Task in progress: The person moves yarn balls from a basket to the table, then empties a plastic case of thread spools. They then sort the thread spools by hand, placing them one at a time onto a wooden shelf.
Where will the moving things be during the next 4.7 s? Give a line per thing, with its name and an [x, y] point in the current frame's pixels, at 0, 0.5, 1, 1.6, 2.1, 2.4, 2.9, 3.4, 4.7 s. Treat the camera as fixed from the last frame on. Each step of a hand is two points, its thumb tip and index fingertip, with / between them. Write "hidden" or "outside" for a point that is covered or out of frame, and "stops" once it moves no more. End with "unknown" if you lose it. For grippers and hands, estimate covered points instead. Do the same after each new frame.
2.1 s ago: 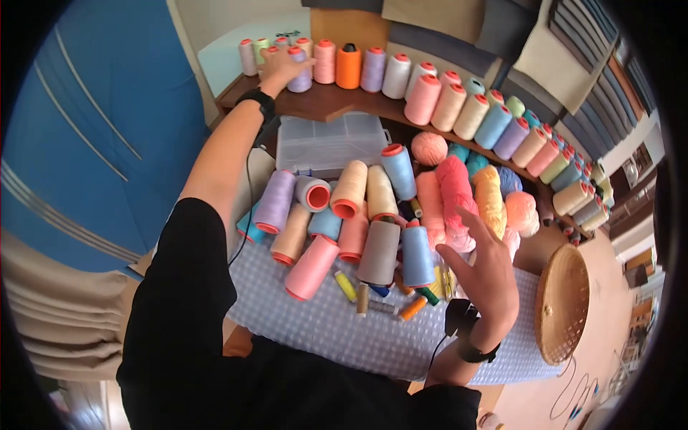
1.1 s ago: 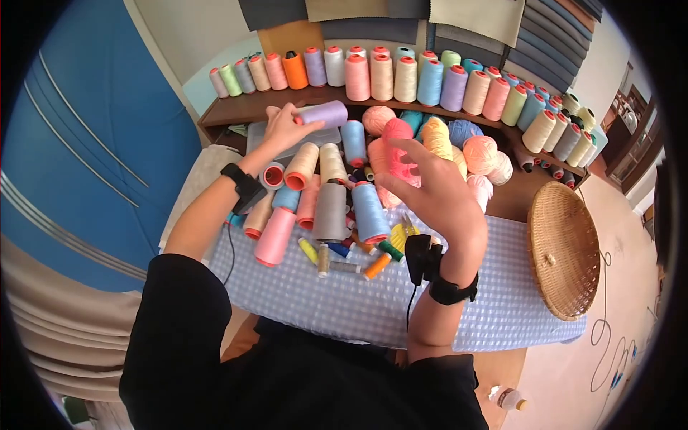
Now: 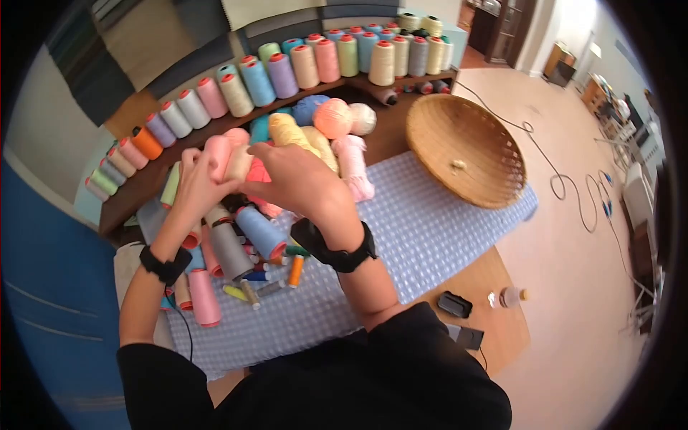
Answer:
large pink thread cone: [217, 158] [216, 174] stops
left hand: [235, 181]/[210, 159] [231, 319]/[219, 298] [223, 338]/[212, 327] unknown
right hand: [248, 183]/[259, 160] [445, 187]/[453, 175] [478, 197]/[481, 186] unknown

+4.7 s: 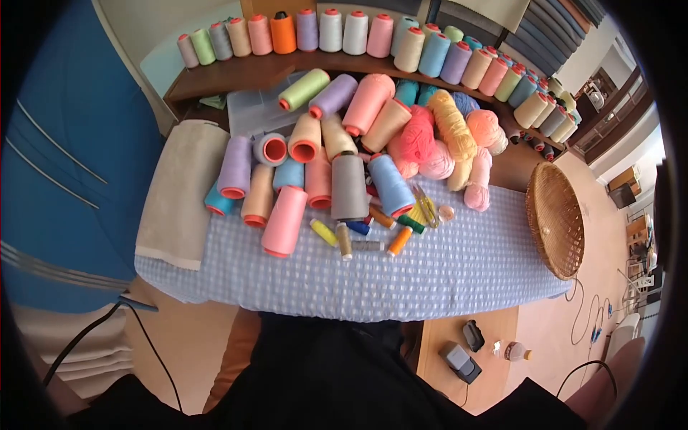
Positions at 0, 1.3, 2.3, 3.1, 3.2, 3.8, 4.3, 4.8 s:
cream thread cone: [531, 110] [531, 110] [531, 110] [530, 110] [528, 113] [460, 193] [439, 205] [439, 205]
left hand: [319, 257]/[314, 234] [232, 259]/[232, 233] unknown

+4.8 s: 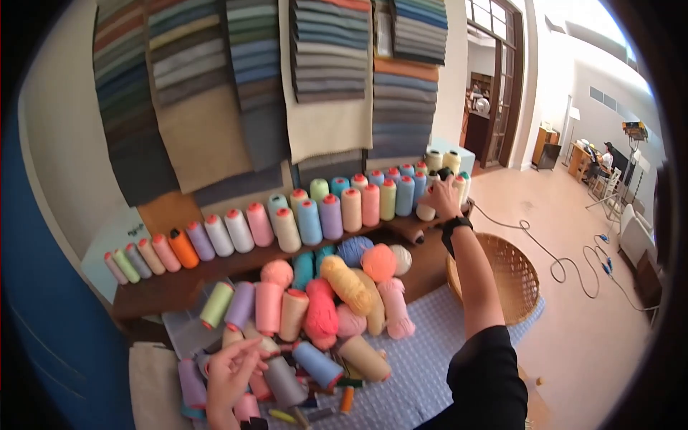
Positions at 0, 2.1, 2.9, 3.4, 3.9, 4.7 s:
cream thread cone: [428, 204] [426, 342] stops
pale yellow thread cone: [459, 190] [459, 190] [452, 201] [411, 278] [417, 294] [417, 294]
periwinkle blue thread cone: hidden [417, 190] [417, 190] [417, 190] [417, 190] [433, 191]
cream thread cone with black core: hidden [430, 189] [430, 189] [430, 189] [428, 193] [449, 197]
left hand: [254, 352]/[259, 339] [274, 363]/[275, 344] [263, 358]/[262, 339] [267, 368]/[265, 344] [258, 367]/[256, 341] [255, 363]/[250, 338]
right hand: [422, 198]/[435, 190] [423, 350]/[430, 316] [450, 190]/[457, 178] [417, 291]/[418, 264] [422, 188]/[429, 178] [439, 187]/[446, 174]

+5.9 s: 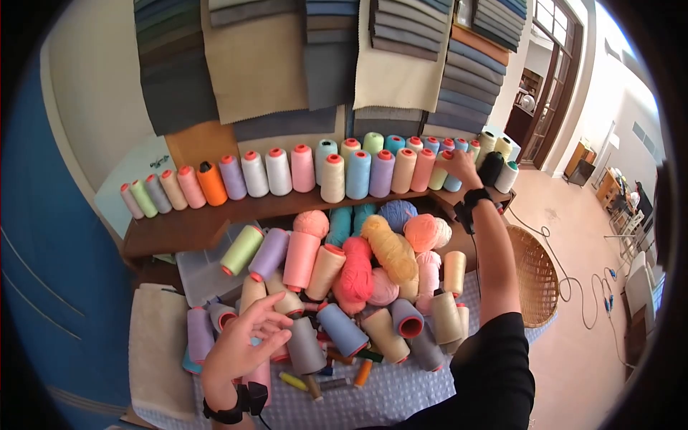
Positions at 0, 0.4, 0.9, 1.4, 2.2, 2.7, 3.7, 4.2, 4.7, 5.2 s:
light green thread cone: [440, 172] [416, 196] [353, 357] [381, 413] [382, 400] [383, 388] [430, 391] [409, 382] [316, 317] [303, 320]
light blue thread cone: [454, 180] [427, 215] [366, 287] [338, 366] stops
peach thread cone: [403, 171] [403, 171] [403, 171] [402, 171] [405, 258] [369, 299] [372, 359] [415, 308] [419, 283] [419, 283]
salmon pink thread cone: [423, 171] [423, 171] [423, 171] [419, 174] hidden hidden [369, 307] stops
left hand: [288, 336]/[281, 294] [304, 347]/[299, 301] [343, 375]/[353, 336] [378, 408]/[389, 391] [374, 417]/[375, 413] [351, 397]/[362, 381] [402, 399]/[415, 383] [387, 402]/[392, 375] [316, 349]/[295, 321] [289, 346]/[267, 310]
right hand: [435, 164]/[450, 159] [431, 204]/[443, 179] [375, 347]/[376, 321] [403, 182]/[417, 151] [412, 245]/[402, 240] [361, 296]/[373, 278] [355, 353]/[358, 332] [429, 270]/[434, 256] [412, 235]/[426, 217] [347, 173]/[371, 157]

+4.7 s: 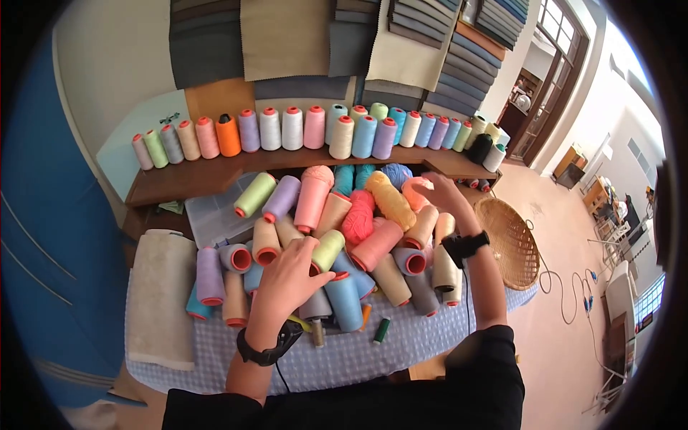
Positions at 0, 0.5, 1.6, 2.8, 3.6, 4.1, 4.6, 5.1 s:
lavender thread cone: [384, 139] [382, 145] [293, 252] [287, 265] stops
light blue thread cone: [363, 137] [364, 139] [343, 232] stops
cream thread cone: [341, 138] [341, 138] [341, 138] [275, 233] [267, 235] stops
dusty pink thread cone: [143, 152] [143, 152] [143, 152] [143, 152] [144, 158] [144, 162] [137, 175] [182, 282]
light green thread cone: [157, 149] [157, 149] [157, 149] [157, 149] [157, 149] [155, 150] [146, 162] [183, 256]
left hand: [331, 274]/[312, 248] [311, 264]/[290, 233] [303, 266]/[285, 236] [261, 261]/[245, 221] [159, 148]/[144, 131] [154, 147]/[141, 135] [147, 163]/[133, 159] [169, 261]/[169, 260]
right hand: [411, 188]/[423, 176] [356, 133]/[376, 123] [340, 149]/[351, 132] [333, 211]/[329, 205] [410, 166]/[456, 139] [423, 165]/[458, 143] [451, 177]/[456, 167] [448, 176]/[451, 191]

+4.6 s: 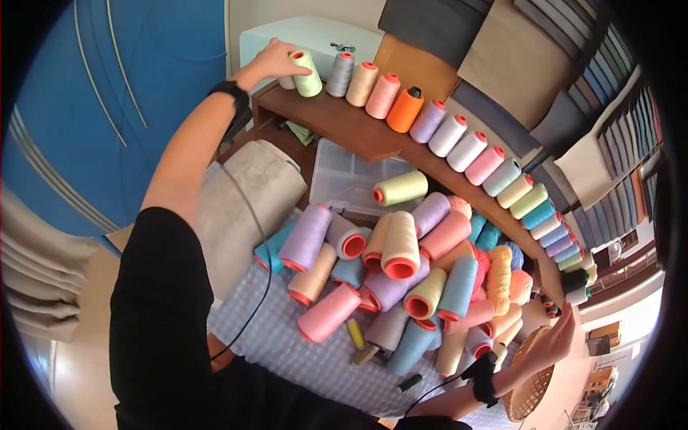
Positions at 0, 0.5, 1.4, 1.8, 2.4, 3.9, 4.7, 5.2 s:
dusty pink thread cone: [285, 77] [273, 222] [282, 212] stops
light green thread cone: [305, 73] [299, 207] [362, 307] [367, 210] [354, 206] stops
light grey thread cone: [341, 74] [341, 74] [341, 74] [341, 74] [341, 82] [263, 295] [259, 309] [259, 309]
beige thread cone: [361, 84] [361, 84] [361, 84] [361, 84] [363, 85] [267, 320] [283, 336] [278, 325]
left hand: [307, 75]/[291, 60] [285, 204]/[278, 196] [351, 314]/[372, 295] [357, 226]/[383, 202] [367, 88]/[363, 61] [257, 332]/[243, 307] [286, 356]/[285, 346] [282, 338]/[278, 313]
right hand: [564, 312]/[570, 304] [567, 313]/[557, 323] [556, 312]/[548, 323] [554, 311]/[552, 310] [552, 317]/[555, 309] [544, 309]/[547, 297] [547, 319]/[553, 305] [547, 318]/[548, 308]

